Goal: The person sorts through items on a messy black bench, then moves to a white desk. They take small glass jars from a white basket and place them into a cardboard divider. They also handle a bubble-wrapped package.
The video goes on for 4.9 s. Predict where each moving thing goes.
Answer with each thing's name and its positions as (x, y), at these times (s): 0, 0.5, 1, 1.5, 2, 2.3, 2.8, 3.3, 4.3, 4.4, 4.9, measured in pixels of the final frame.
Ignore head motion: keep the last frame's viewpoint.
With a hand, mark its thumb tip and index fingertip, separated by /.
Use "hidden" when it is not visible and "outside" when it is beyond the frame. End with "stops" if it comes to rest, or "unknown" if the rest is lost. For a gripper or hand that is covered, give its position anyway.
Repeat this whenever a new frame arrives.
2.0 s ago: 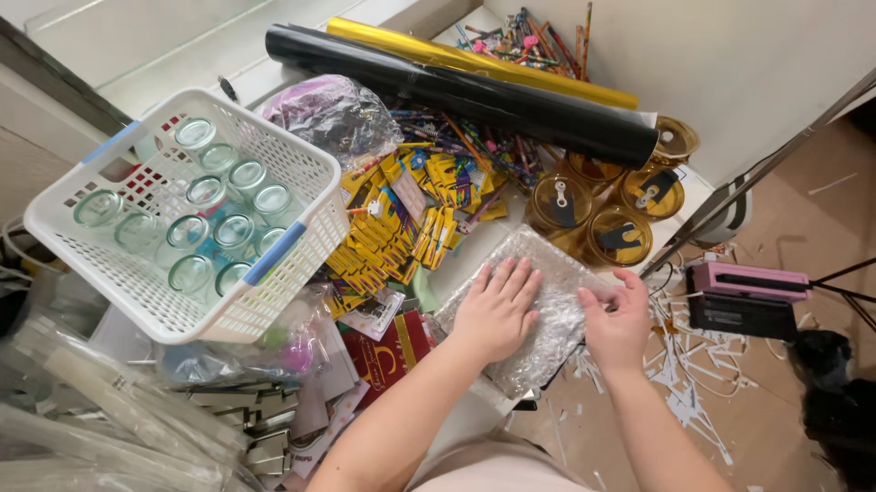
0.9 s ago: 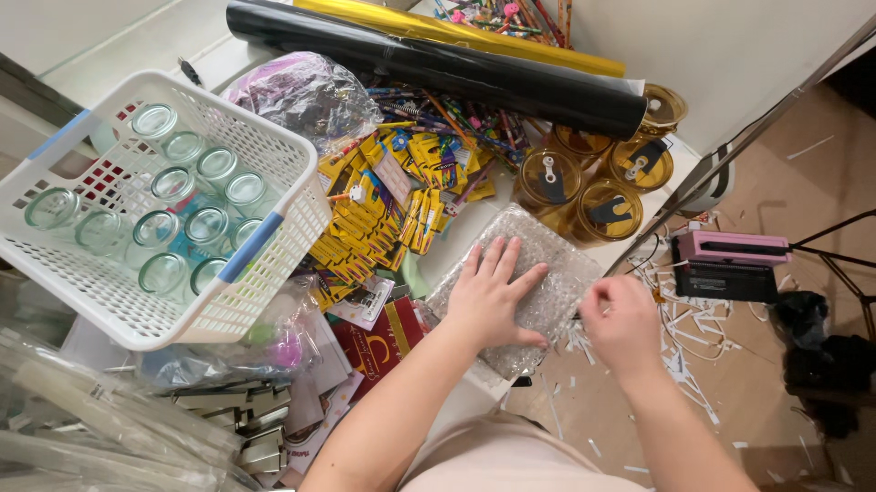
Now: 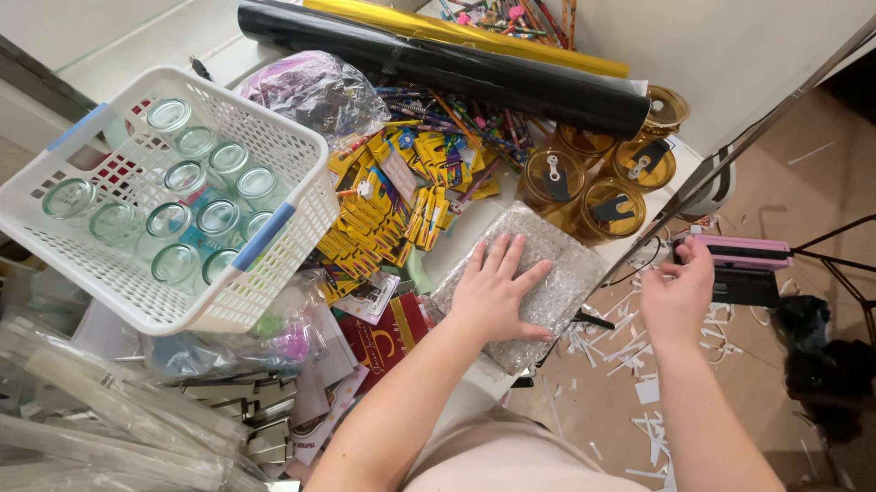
left hand: (556, 350)/(549, 270) (560, 329)/(549, 271) (543, 307)/(549, 273) (543, 311)/(550, 274) (543, 310)/(549, 272) (544, 309)/(549, 272) (544, 310)/(549, 273) (545, 312)/(551, 274) (559, 341)/(532, 295) (549, 322)/(530, 298) (536, 306)/(529, 291)
right hand: (658, 285)/(691, 250) (568, 279)/(573, 279) (522, 355)/(527, 352) (529, 361)/(533, 364) (521, 364)/(529, 362) (522, 359)/(526, 362) (521, 355)/(522, 361) (519, 367)/(524, 366) (583, 277)/(588, 276) (584, 272)/(590, 274) (550, 383)/(539, 341)

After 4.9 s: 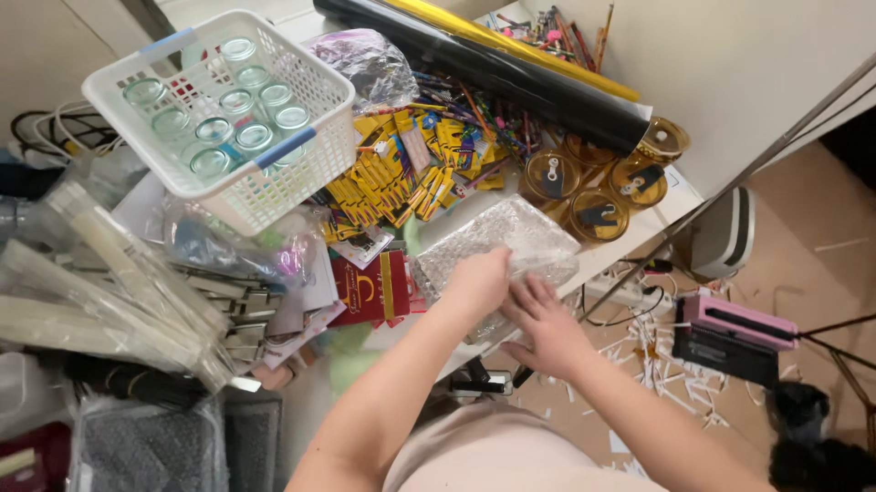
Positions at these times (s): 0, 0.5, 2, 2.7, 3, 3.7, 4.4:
bubble-wrapped package: (498, 264) (494, 264) (485, 276) (482, 278) (479, 280) (487, 268) (493, 264)
pink and white stapler: (281, 370) (281, 370) (281, 370) (290, 395) (295, 409) (500, 315) (496, 314)
left hand: (507, 284)/(504, 271) (523, 311)/(516, 278) (359, 395)/(361, 400) (292, 389)/(304, 372) (265, 409)/(278, 408) (489, 272)/(483, 276) (486, 279)/(484, 287)
right hand: (502, 354)/(500, 310) (519, 344)/(503, 324) (478, 327)/(507, 280) (474, 328)/(515, 287) (468, 329)/(512, 285) (523, 324)/(523, 301) (505, 322)/(503, 319)

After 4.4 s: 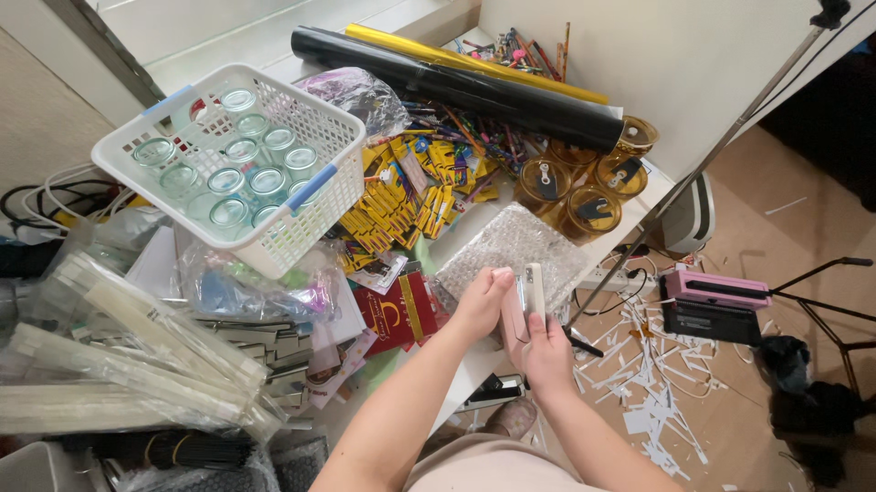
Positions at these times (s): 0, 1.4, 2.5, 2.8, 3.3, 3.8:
bubble-wrapped package: (512, 265) (511, 267) (525, 270) (526, 299) (513, 306) (507, 313)
pink and white stapler: (524, 312) (512, 356) (564, 343) (587, 322) (560, 284) (582, 309)
left hand: (509, 280)/(506, 288) (510, 264)/(504, 294) (461, 271)/(470, 258) (480, 336)/(494, 291) (496, 312)/(482, 290) (516, 250)/(512, 247)
right hand: (534, 318)/(530, 316) (548, 424)/(549, 429) (559, 366)/(564, 339) (580, 357)/(587, 318) (568, 321)/(559, 288) (569, 344)/(584, 309)

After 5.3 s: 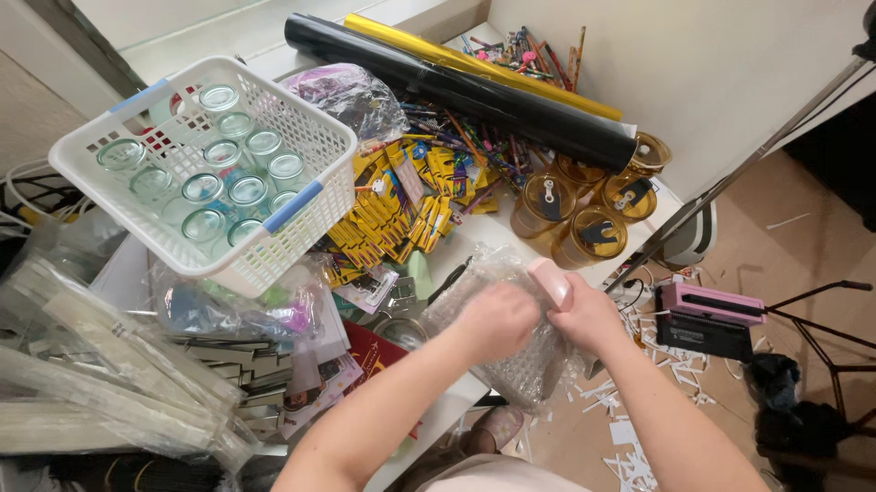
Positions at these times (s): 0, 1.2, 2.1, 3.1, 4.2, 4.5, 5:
pink and white stapler: (553, 287) (583, 350) (577, 345) (586, 372) (526, 318) (525, 316) (560, 315)
left hand: (533, 332)/(531, 323) (577, 319)/(554, 302) (593, 334)/(553, 299) (533, 263)/(513, 261) (531, 312)/(505, 265) (532, 311)/(506, 266) (499, 265)/(508, 251)
right hand: (546, 323)/(558, 294) (594, 382)/(590, 356) (570, 368)/(593, 361) (588, 385)/(579, 385) (529, 340)/(550, 338) (526, 338)/(550, 335) (551, 325)/(569, 325)

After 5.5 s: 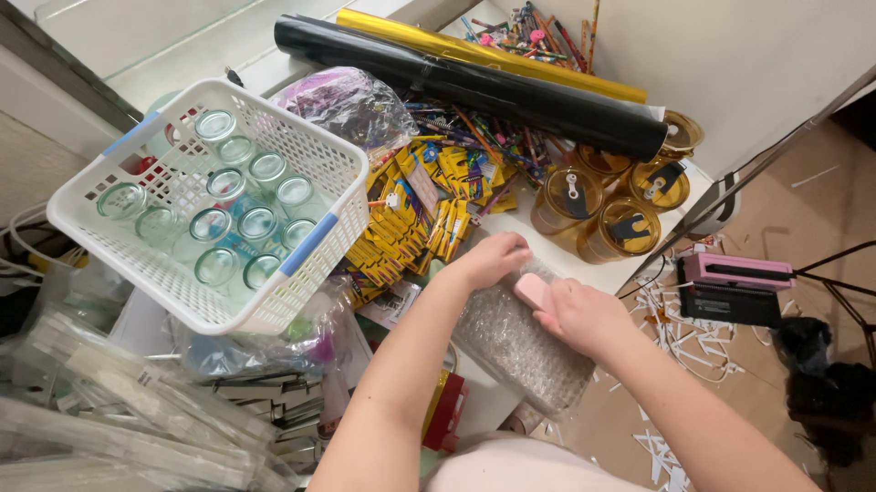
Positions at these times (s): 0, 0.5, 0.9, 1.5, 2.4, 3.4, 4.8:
bubble-wrapped package: (520, 336) (516, 332) (522, 329) (522, 341) (521, 339) (522, 317) (535, 355)
pink and white stapler: (538, 295) (534, 299) (574, 301) (505, 268) (508, 271) (821, 371) (576, 276)
left hand: (536, 261)/(531, 254) (539, 287)/(528, 257) (495, 266)/(513, 244) (500, 253)/(514, 251) (512, 260)/(513, 249) (598, 411)/(606, 355) (558, 374)/(538, 321)
right hand: (541, 321)/(563, 309) (534, 318)/(558, 305) (562, 310)/(586, 308) (505, 289)/(527, 280) (508, 294)/(530, 282) (867, 406)/(869, 376) (581, 303)/(603, 255)

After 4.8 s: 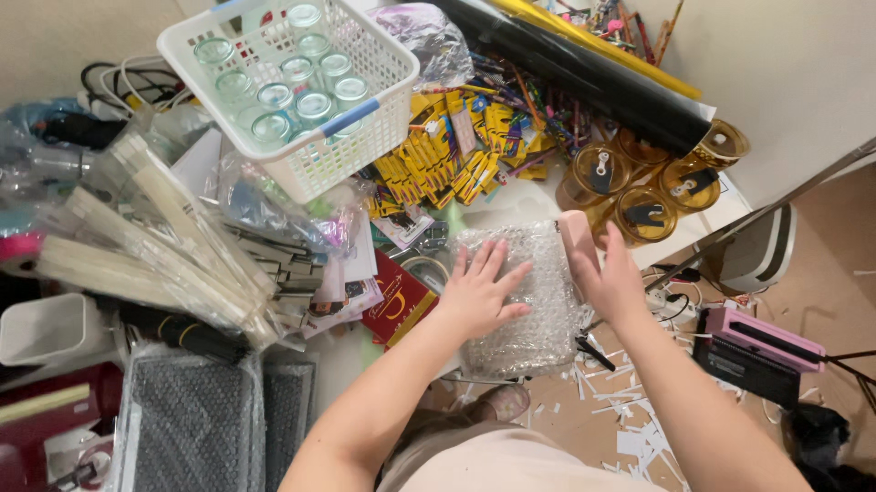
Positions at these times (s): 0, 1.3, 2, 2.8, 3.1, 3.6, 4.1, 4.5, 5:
bubble-wrapped package: (517, 298) (571, 367) outside outside outside outside outside hidden hidden
left hand: (533, 319)/(530, 272) (528, 324)/(508, 301) outside outside outside outside outside unknown
right hand: (574, 261)/(610, 229) (617, 426)/(607, 398) outside outside outside outside outside unknown

